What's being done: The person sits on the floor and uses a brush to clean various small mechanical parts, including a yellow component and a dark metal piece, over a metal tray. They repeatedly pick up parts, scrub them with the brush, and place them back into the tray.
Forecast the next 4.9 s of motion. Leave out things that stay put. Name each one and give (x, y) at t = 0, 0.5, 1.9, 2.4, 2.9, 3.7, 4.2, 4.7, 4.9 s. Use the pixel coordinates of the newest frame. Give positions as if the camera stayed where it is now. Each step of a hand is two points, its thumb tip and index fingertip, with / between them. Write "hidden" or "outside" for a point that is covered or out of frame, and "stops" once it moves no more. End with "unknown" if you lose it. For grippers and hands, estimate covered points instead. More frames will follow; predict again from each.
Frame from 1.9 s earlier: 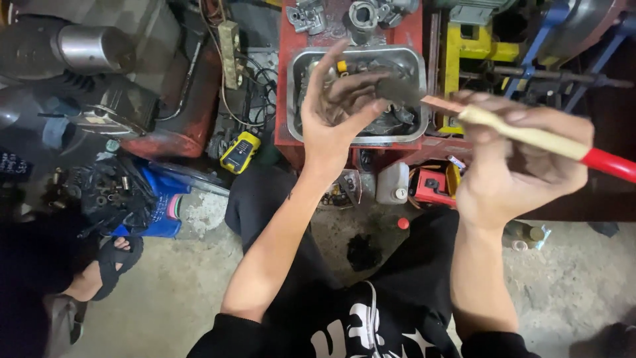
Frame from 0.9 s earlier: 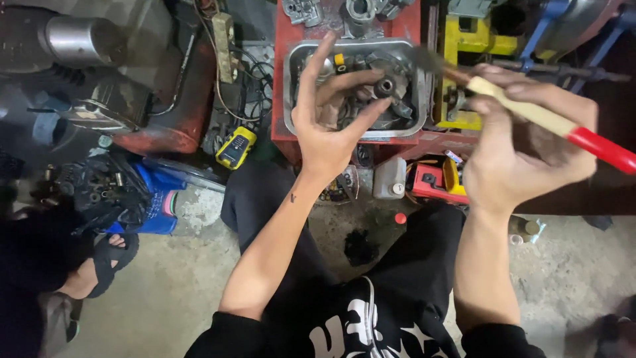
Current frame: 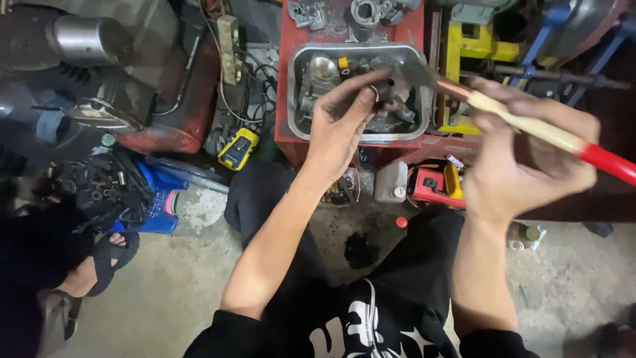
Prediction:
paintbrush with cream and red handle: (524, 123) (511, 124) (522, 117) (514, 105) (498, 139) (499, 115) (495, 148) (465, 79) (500, 48)
small dark roller weight: (381, 92) (380, 94) (382, 90) (386, 89) (379, 83) (381, 87) (372, 83) (359, 83) (351, 84)
left hand: (371, 98)/(384, 73) (368, 95)/(382, 85) (383, 100)/(368, 53) (384, 103)/(368, 55) (369, 91)/(383, 66) (370, 95)/(381, 76) (375, 100)/(379, 72) (350, 90)/(360, 80) (344, 89)/(359, 75)
right hand: (485, 101)/(525, 106) (475, 104)/(516, 111) (479, 96)/(525, 101) (479, 82)/(507, 90) (473, 112)/(497, 114) (469, 95)/(491, 98) (461, 119)/(486, 128) (429, 62)/(443, 66) (475, 53)/(585, 49)

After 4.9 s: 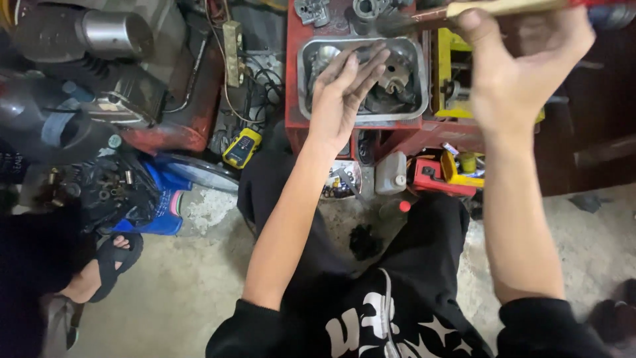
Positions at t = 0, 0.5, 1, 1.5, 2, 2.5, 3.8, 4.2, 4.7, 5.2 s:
paintbrush with cream and red handle: (492, 7) (460, 9) (429, 12) outside (492, 11) (510, 10) (498, 14) (499, 17) (504, 15) (511, 12)
small dark roller weight: (363, 56) (374, 73) (381, 49) (387, 12) (386, 35) (401, 37) (400, 37) (400, 30) (400, 33) (403, 35)
left hand: (357, 60)/(369, 47) (364, 72)/(383, 73) (377, 39)/(387, 49) (385, 9)/(387, 9) (385, 36)/(390, 28) (399, 48)/(395, 15) (398, 49)/outside (396, 36)/outside (393, 34)/(400, 23) (397, 35)/(403, 30)

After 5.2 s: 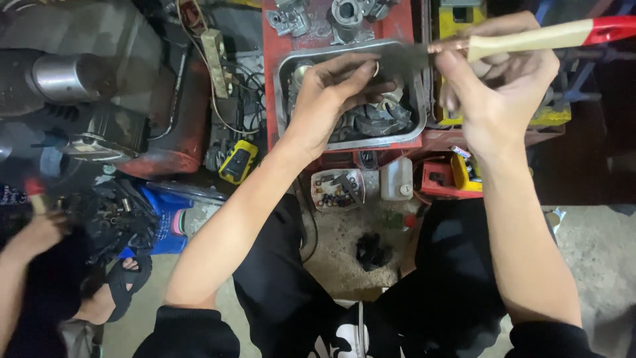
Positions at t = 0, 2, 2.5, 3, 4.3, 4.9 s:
paintbrush with cream and red handle: (517, 42) hidden hidden hidden (553, 76) (603, 68)
left hand: (372, 70)/(381, 60) (335, 78)/(344, 81) (347, 111)/(360, 97) (345, 192)/(350, 183) (327, 191)/(321, 176) (333, 198)/(336, 189)

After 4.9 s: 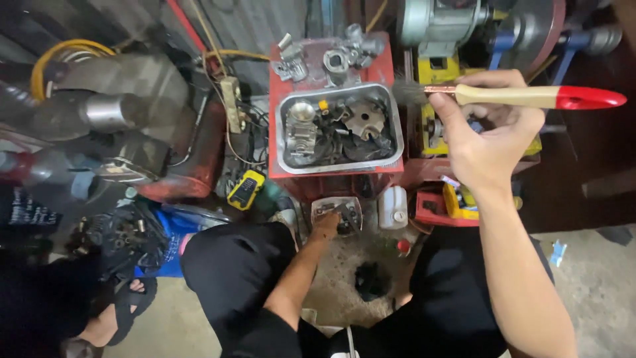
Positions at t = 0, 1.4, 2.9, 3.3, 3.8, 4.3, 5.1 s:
paintbrush with cream and red handle: (502, 95) (454, 67) (464, 82) (458, 77) (460, 87) (461, 81) (458, 79)
small dark roller weight: hidden (352, 92) (362, 97) (358, 97) (362, 108) (360, 112) (365, 110)
left hand: (334, 226)/(337, 218) (355, 102)/(326, 72) (363, 107)/(349, 82) (348, 99)/(363, 94) (353, 107)/(372, 106) (354, 107)/(372, 111) (356, 109)/(368, 115)
right hand: (434, 89)/(456, 87) (407, 71)/(420, 68) (411, 82)/(431, 77) (411, 77)/(436, 70) (411, 87)/(428, 82) (413, 87)/(433, 80) (408, 78)/(430, 75)

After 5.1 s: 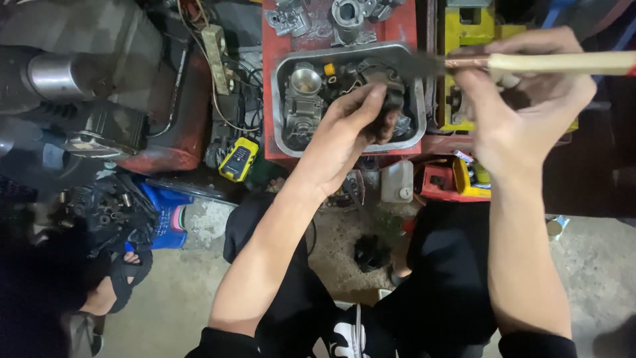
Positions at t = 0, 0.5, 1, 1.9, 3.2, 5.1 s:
paintbrush with cream and red handle: (534, 64) (533, 62) (531, 63) (535, 60) hidden (372, 194)
left hand: (381, 96)/(395, 103) (379, 93)/(396, 76) (380, 91)/(395, 76) (391, 99)/(391, 77) (357, 131)/(358, 109) unknown
right hand: (458, 57)/(492, 55) (454, 59)/(485, 53) (458, 64)/(487, 57) (458, 60)/(487, 50) (477, 83)/(477, 122) (357, 193)/(361, 195)

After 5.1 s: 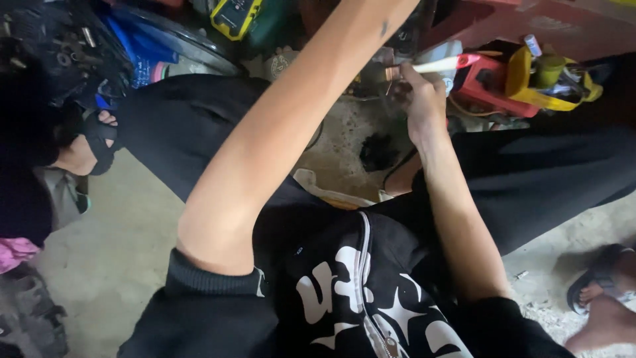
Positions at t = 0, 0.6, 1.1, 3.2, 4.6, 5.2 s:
paintbrush with cream and red handle: (422, 68) (406, 55) (401, 58) hidden hidden hidden
right hand: (404, 63)/(407, 67) (395, 51)/(397, 51) (388, 53)/(393, 52) unknown

